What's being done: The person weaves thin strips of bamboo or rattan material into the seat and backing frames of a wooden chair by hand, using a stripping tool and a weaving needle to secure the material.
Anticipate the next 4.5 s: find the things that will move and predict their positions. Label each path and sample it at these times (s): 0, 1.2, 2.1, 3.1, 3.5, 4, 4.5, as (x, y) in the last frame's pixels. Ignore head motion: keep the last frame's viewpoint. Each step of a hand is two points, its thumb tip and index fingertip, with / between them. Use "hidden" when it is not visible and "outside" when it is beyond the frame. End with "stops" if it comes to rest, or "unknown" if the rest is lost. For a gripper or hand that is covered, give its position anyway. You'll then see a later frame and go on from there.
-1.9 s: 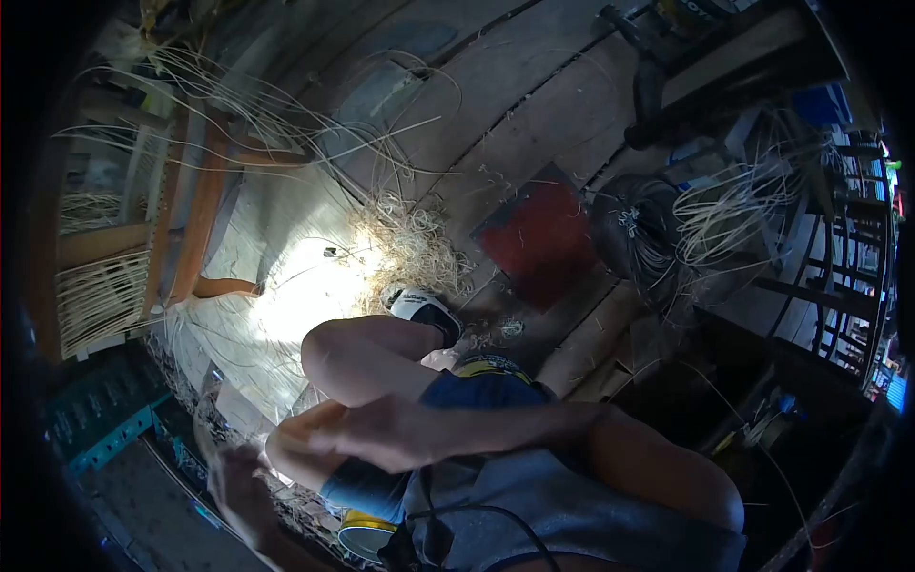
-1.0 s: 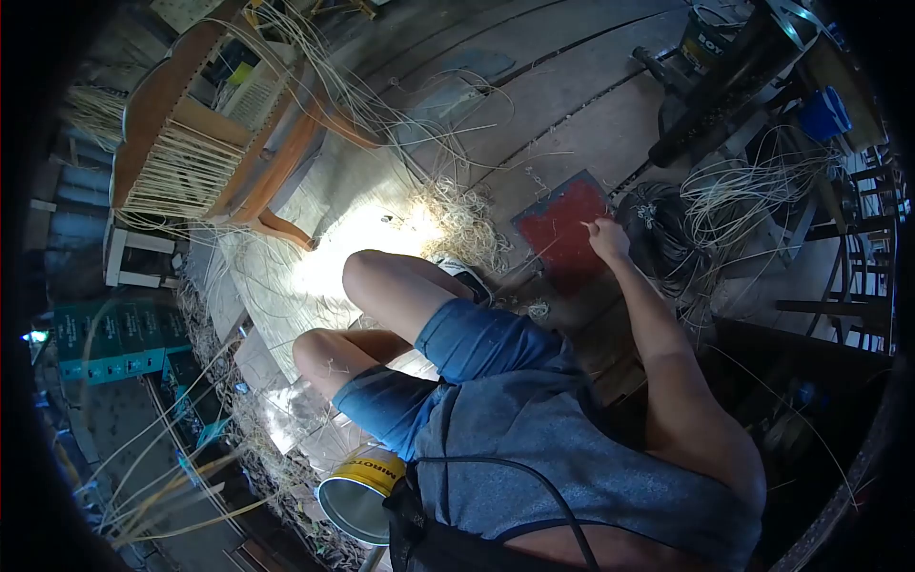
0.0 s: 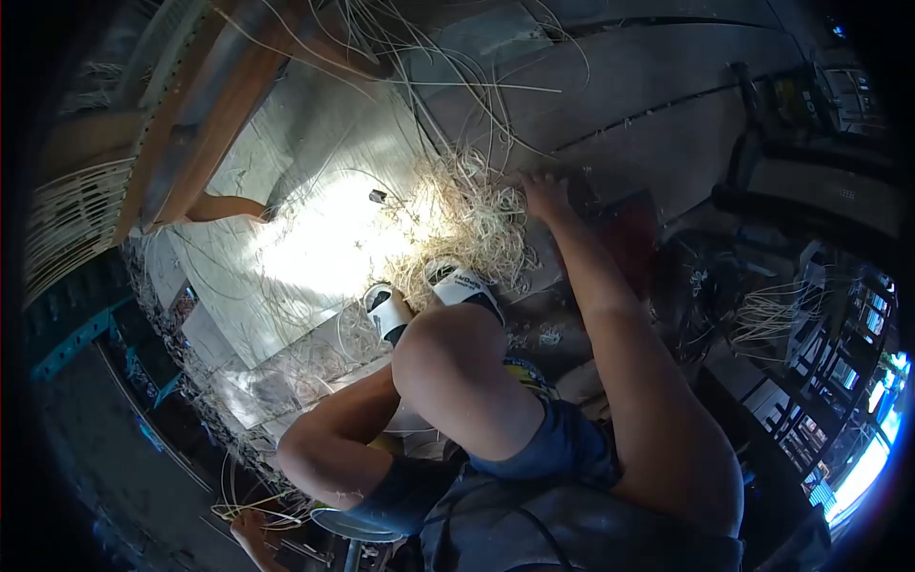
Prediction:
small bundle of rattan strips: (260, 511) outside hidden hidden hidden outside outside
left hand: (244, 508)/(256, 517) outside unknown
right hand: (530, 193)/(527, 180) (647, 390)/(642, 385) unknown

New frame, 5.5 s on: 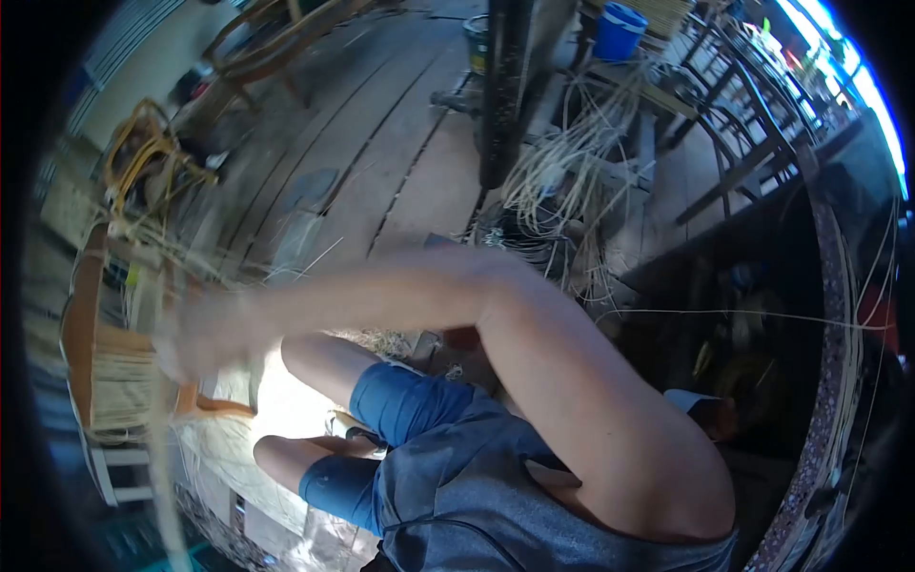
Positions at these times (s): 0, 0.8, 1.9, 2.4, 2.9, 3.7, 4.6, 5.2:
small bundle of rattan strips: (162, 386) (615, 273) (577, 306) (593, 306) hidden hidden hidden hidden
large bundle of long rattan strips: (179, 255) (179, 255) (179, 255) (179, 255) (179, 255) (89, 235) hidden (45, 338)
left hand: (296, 531)/(278, 524) (86, 352)/(85, 328) outside/(288, 566) (309, 544)/(302, 539) (302, 555)/(287, 557) (267, 488)/(255, 487) unknown
right hand: (194, 367)/(189, 353) (609, 286)/(606, 284) (482, 345)/(483, 341) (511, 348)/(513, 351) (360, 317)/(363, 317) (87, 270)/(74, 261) unknown

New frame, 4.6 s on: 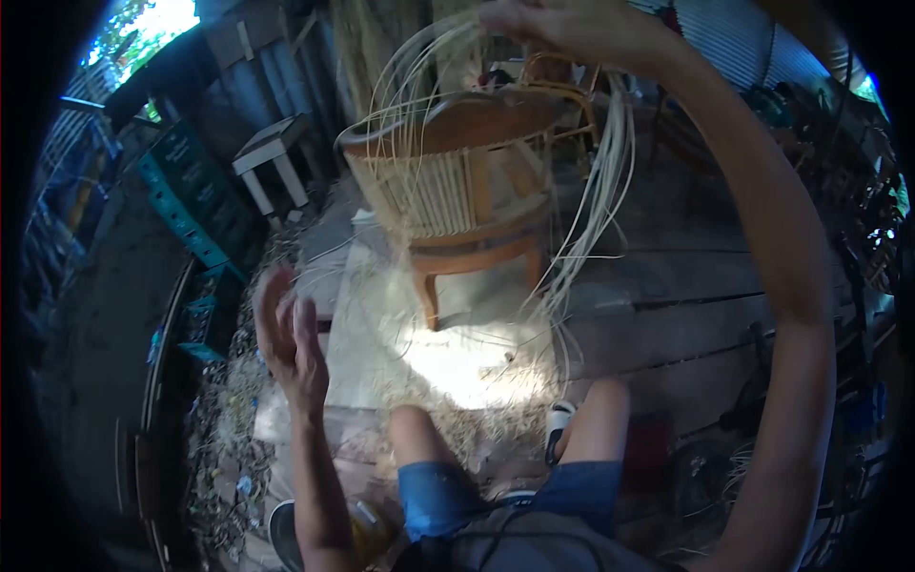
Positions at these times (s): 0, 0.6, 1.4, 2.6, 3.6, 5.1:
large bundle of long rattan strips: (522, 29) (441, 67) (476, 180) (462, 237) (500, 245) (258, 244)
left hand: (313, 306)/(279, 269) (295, 161)/(293, 162) (405, 123)/(403, 89) (394, 134)/(399, 127) (396, 121)/(384, 128) unknown
right hand: (499, 34)/(518, 44) (496, 58)/(513, 60) (489, 91)/(495, 95) (487, 95)/(494, 94) (512, 89)/(518, 92) outside

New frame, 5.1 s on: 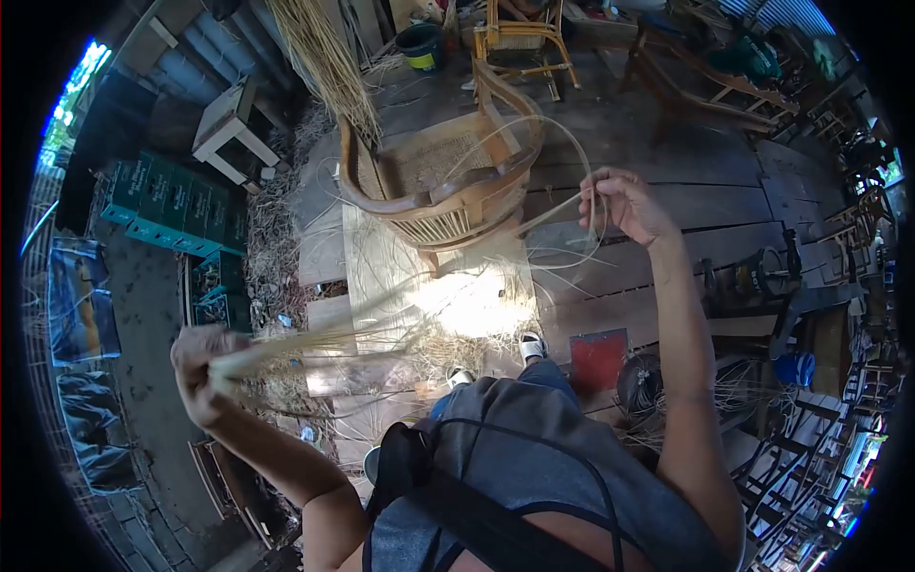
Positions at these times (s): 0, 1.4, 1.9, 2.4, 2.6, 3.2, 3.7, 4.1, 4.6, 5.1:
large bundle of long rattan strips: (336, 336) (410, 315) (280, 312) (163, 305) (178, 274) (163, 416) (351, 426) (546, 188) (618, 287) (609, 373)
left hand: (228, 383)/(235, 348) (374, 280)/(372, 271) unknown
right hand: (603, 181)/(591, 189) (364, 291)/(368, 268) unknown

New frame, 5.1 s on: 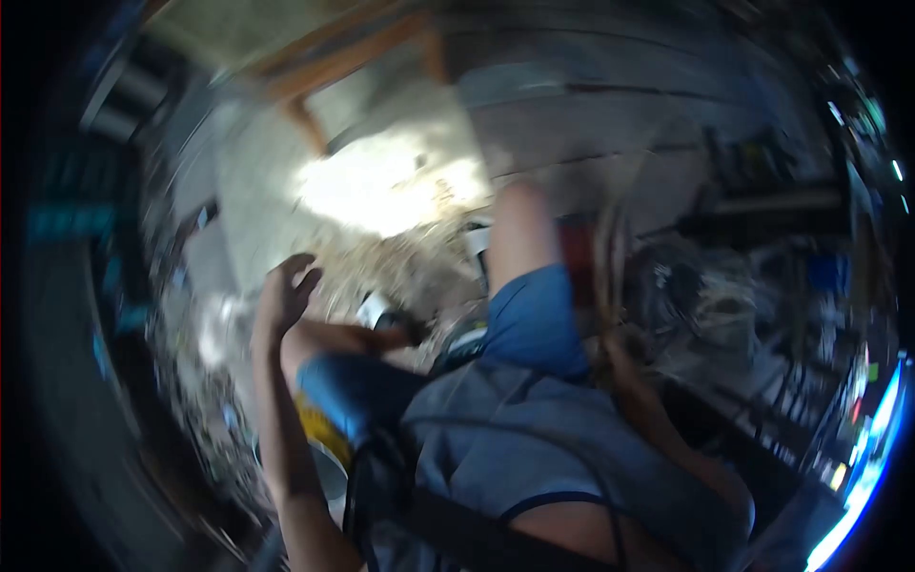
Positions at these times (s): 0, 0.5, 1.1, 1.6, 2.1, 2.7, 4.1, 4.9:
large bundle of long rattan strips: (612, 272) (611, 221) hidden hidden (623, 174) stops
clump of rattan shavings: (379, 272) (379, 272) (379, 272) (379, 272) (379, 272) (389, 278) (325, 218) (239, 324)
left hand: (316, 272)/(311, 256) (312, 360)/(304, 355) (303, 355)/(289, 353) (322, 256)/(306, 258) (295, 284)/(287, 308) (360, 285)/(346, 286) (264, 248)/(247, 227) (195, 285)/(189, 279)
right hand: (600, 337)/(598, 343) (562, 312)/(558, 312) (630, 256)/(619, 248) (472, 163)/(474, 137) (410, 148)/(434, 143) (385, 297)/(372, 287) (337, 169)/(329, 165) (317, 266)/(316, 259)

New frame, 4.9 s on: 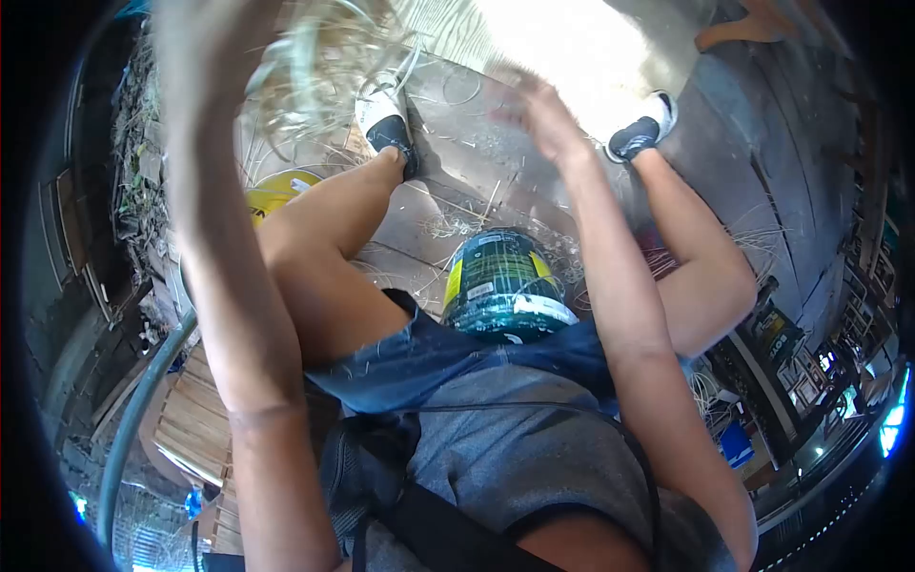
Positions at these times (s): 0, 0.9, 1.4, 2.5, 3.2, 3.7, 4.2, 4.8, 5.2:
clump of rattan shavings: (315, 71) outside outside hidden hidden hidden hidden hidden hidden
few thin rattan strands: outside outside outside hidden outside outside (834, 404) hidden hidden
small metal stripping tool: (624, 70) (624, 70) (523, 133) hidden hidden hidden hidden hidden hidden
right hand: (498, 79)/(490, 63) (612, 90)/(617, 90) (494, 147)/(500, 138) (199, 50)/(191, 28) (682, 130)/(674, 92) (711, 162)/(710, 128) (762, 269)/(745, 252) (787, 560)/(805, 528) unknown

